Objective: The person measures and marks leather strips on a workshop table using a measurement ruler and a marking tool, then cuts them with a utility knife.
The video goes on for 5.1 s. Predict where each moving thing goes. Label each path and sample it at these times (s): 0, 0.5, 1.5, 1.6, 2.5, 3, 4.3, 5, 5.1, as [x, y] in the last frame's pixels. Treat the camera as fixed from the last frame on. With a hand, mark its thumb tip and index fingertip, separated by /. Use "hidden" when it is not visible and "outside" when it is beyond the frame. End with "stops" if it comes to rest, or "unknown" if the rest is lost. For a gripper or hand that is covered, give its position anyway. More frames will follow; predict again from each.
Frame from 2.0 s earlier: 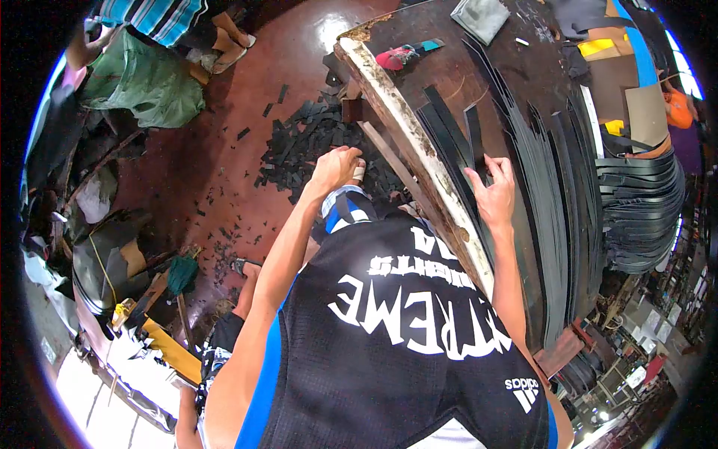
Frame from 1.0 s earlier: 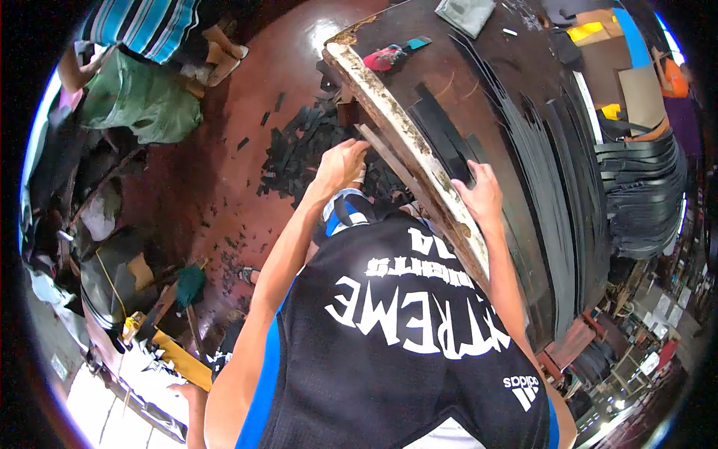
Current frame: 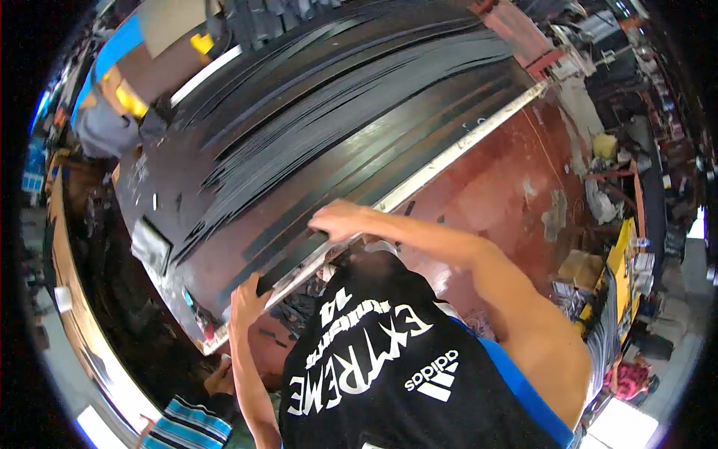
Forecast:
bundle of trimmed black leather strips: [361, 202] [371, 200] [358, 99] [332, 69] [317, 85] [298, 94] [304, 80] stops
left hand: [271, 291]/[260, 278] [259, 297]/[247, 294] [207, 235]/[195, 233] [196, 189]/[186, 190] [200, 138]/[193, 134] [201, 137]/[191, 126] [252, 121]/[250, 101] [191, 174]/[187, 169] [195, 203]/[191, 199]
right hand: [330, 242]/[320, 228] [473, 137]/[464, 126] [497, 13]/outside outside [412, 18]/[414, 11] [396, 22]/[387, 7] [433, 36]/[422, 28] [434, 38]/[430, 29] [435, 50]/[432, 43]

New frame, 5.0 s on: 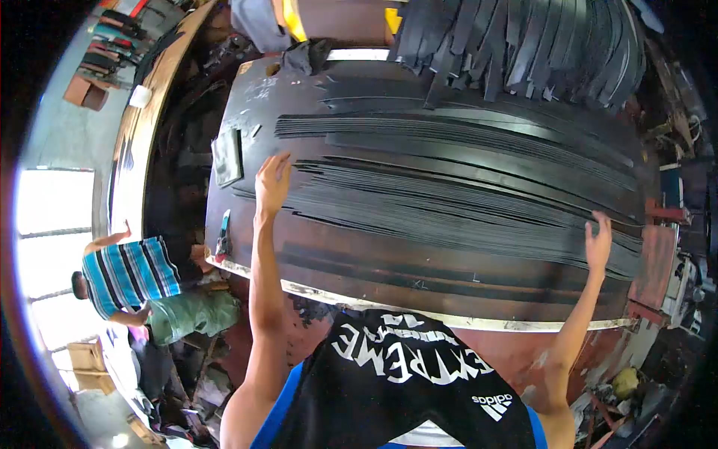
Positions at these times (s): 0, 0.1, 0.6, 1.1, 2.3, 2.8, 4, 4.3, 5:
black template strip marked XL: [432, 285] [432, 285] [432, 285] [432, 285] [455, 277] [425, 275] [481, 229] stops
left hand: [289, 163]/[288, 154] [276, 185]/[276, 178] [278, 214]/[278, 208] [285, 238]/[288, 234] [356, 263]/[360, 251] [306, 269]/[305, 257] [322, 222]/[316, 215] [330, 213]/[325, 206] [361, 211]/[352, 206]
right hand: [590, 224]/[596, 213] [579, 238]/[583, 228] [539, 288]/[545, 280] [487, 318]/[495, 312] [531, 292]/[538, 282] [544, 309]/[548, 295] [603, 260]/[604, 259] [604, 257]/[608, 254] [610, 257]/[615, 251]

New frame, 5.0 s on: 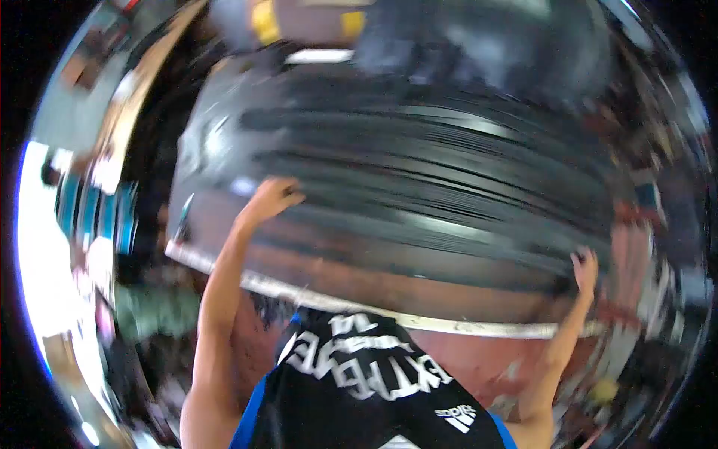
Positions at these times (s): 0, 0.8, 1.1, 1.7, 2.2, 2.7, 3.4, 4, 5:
black template strip marked XL: [432, 228] [340, 209] [325, 208] [315, 189] [326, 202] [333, 204] [333, 202] [336, 200] [344, 197]
bundle of long untrimmed black leather strips: hidden [326, 195] [326, 195] [326, 195] [326, 195] [326, 195] [326, 195] [302, 195] [311, 194]
left hand: [301, 198]/[294, 194] [288, 210]/[288, 201] [220, 225]/[220, 220] [204, 209]/[204, 205] [219, 189]/[215, 178] [228, 195]/[224, 177] [230, 199]/[228, 174] [230, 190]/[232, 177] [234, 192]/[240, 175]
right hand: [573, 256]/[579, 250] [330, 208]/[334, 199] [268, 194]/[270, 180] [261, 186]/[264, 170] [268, 194]/[270, 181] [271, 196]/[272, 182] [269, 190]/[272, 176] [268, 193]/[270, 179] [265, 189]/[265, 175]

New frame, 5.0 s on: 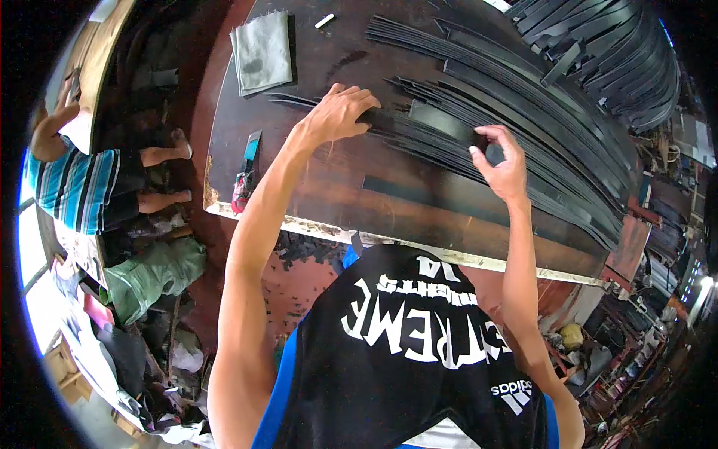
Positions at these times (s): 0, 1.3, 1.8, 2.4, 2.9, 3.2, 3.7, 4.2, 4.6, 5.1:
black template strip marked XL: [528, 171] [533, 201] stops
bundle of long untrimmed black leather strips: [460, 144] [518, 168] [514, 164] [520, 169] [512, 160] [501, 151] [480, 120] [467, 112] [523, 78] [616, 160]
left hand: [362, 126]/[375, 104] [409, 109]/[427, 89] [456, 137]/[463, 112] [457, 139]/[459, 114] [436, 133]/[437, 107] [343, 104]/[340, 73] [147, 15]/outside unknown
right hand: [473, 149]/[479, 132] [463, 144]/[477, 129] [478, 195]/[501, 173] [475, 192]/[494, 172] [477, 191]/[493, 173] [477, 193]/[493, 174] [488, 189]/[494, 182] [483, 170]/[516, 158] [503, 169]/[537, 161] [588, 202]/[619, 192]

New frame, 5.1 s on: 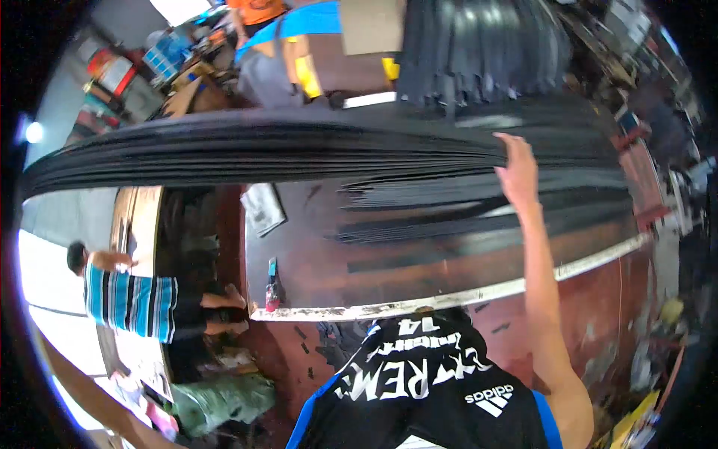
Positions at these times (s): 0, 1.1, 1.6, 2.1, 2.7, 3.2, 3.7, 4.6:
bundle of long untrimmed black leather strips: [292, 148] [362, 291] [372, 296] [421, 298] [454, 296] [476, 291] [505, 283] [540, 272]
left hand: [67, 149]/[65, 123] [268, 315]/[265, 303] [262, 311]/[262, 299] [287, 314]/[285, 306] [296, 310]/[293, 299] [315, 317]/[314, 292] [313, 311]/[316, 293] [402, 311]/[403, 294]
right hand: [495, 167]/[497, 134] [584, 264]/[576, 240] [584, 281]/[588, 255] [572, 275]/[571, 255] [571, 274]/[572, 262] [565, 278]/[568, 263] [575, 275]/[571, 261] [593, 269]/[595, 254]

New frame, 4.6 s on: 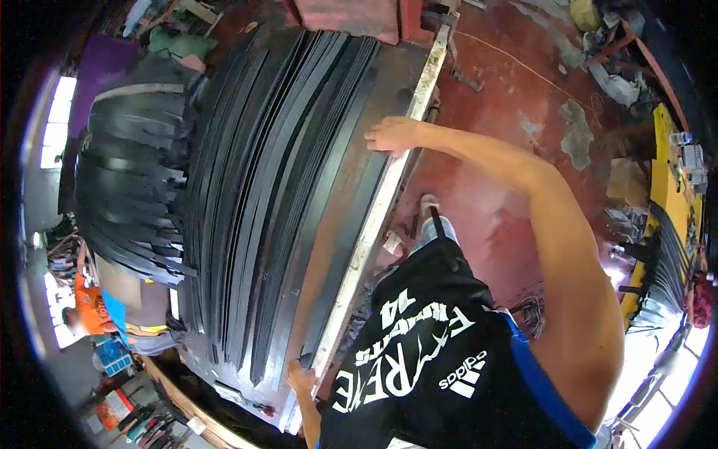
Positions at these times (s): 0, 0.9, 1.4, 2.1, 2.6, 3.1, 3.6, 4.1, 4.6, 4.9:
bundle of long untrimmed black leather strips: [346, 241] [399, 113] [397, 111] [401, 106] [403, 103] [405, 100] [402, 101] [400, 103] [412, 132] [409, 148]
left hand: [311, 370]/[298, 364] [408, 114]/[392, 102] [404, 117]/[395, 107] [407, 111]/[399, 102] [409, 107]/[398, 96] [408, 105]/[398, 85] [404, 107]/[397, 85] [402, 107]/[391, 82] [406, 108]/[396, 103] [404, 108]/[395, 103]
right hand: [395, 155]/[373, 146] [501, 204]/[498, 202] [489, 227]/[488, 227] [489, 223]/[488, 223] [488, 220]/[487, 221] [487, 221]/[485, 222] [490, 229]/[488, 228] stops

